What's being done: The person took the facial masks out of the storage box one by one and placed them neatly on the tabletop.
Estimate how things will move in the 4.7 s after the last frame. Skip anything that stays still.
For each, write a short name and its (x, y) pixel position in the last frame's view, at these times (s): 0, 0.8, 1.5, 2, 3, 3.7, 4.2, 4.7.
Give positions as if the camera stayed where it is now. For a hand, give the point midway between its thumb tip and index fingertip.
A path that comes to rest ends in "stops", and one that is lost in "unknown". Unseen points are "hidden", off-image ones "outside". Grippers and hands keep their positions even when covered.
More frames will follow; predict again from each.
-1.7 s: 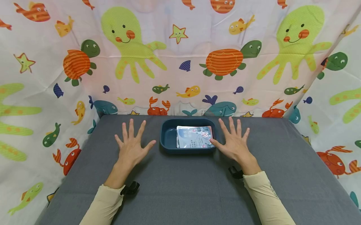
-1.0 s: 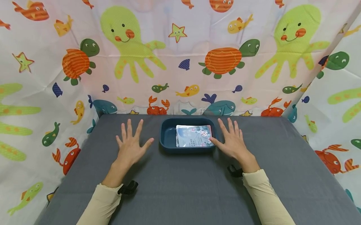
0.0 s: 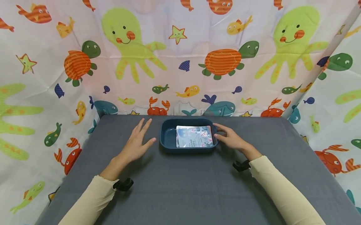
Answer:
blue floral facial mask packet: (194, 137) (194, 137) (194, 137) (194, 137) (196, 136) (192, 129) (176, 125) (147, 123)
left hand: (155, 129) (166, 124) (175, 124) (178, 126) (189, 132) (183, 126) (166, 123) (137, 122)

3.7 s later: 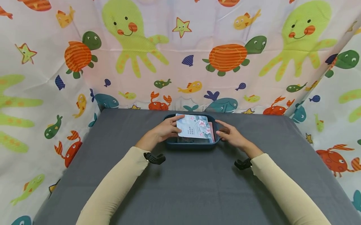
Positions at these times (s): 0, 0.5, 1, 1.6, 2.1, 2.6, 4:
blue floral facial mask packet: (193, 126) (178, 122) (149, 119) (125, 127) (116, 126) hidden (111, 127)
left hand: (184, 123) (168, 119) (139, 118) (117, 125) (105, 124) unknown

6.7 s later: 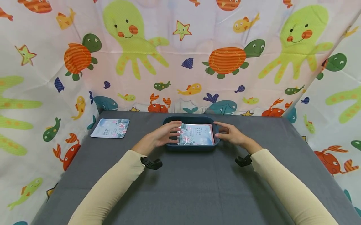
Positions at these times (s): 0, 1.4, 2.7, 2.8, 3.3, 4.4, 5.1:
blue floral facial mask packet: (195, 135) (198, 133) (177, 120) (173, 120) (150, 118) (143, 127) (144, 131)
left hand: (183, 124) (191, 129) (170, 116) (167, 115) (142, 115) (137, 123) (136, 123)

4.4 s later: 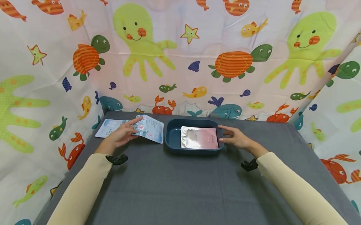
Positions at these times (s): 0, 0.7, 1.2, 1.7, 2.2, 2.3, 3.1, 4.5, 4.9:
left hand: (142, 124) (141, 124) (140, 123) (143, 118) (159, 113) (164, 115) (188, 129) (191, 131) (192, 132)

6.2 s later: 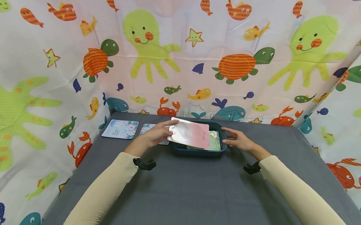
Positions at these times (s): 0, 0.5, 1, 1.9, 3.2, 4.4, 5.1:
pink foil facial mask packet: (190, 133) (168, 131) (142, 136) (110, 147) stops
left hand: (178, 127) (157, 126) (132, 131) (102, 141) (101, 140) (151, 123) (190, 127)

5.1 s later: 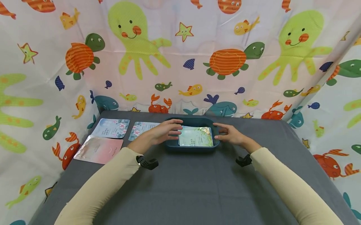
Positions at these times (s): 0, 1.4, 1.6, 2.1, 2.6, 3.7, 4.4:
green facial mask packet: (196, 136) (198, 136) (198, 137) (198, 137) (199, 133) (182, 125) (144, 122)
left hand: (182, 124) (190, 128) (191, 128) (194, 132) (195, 130) (176, 119) (138, 118)

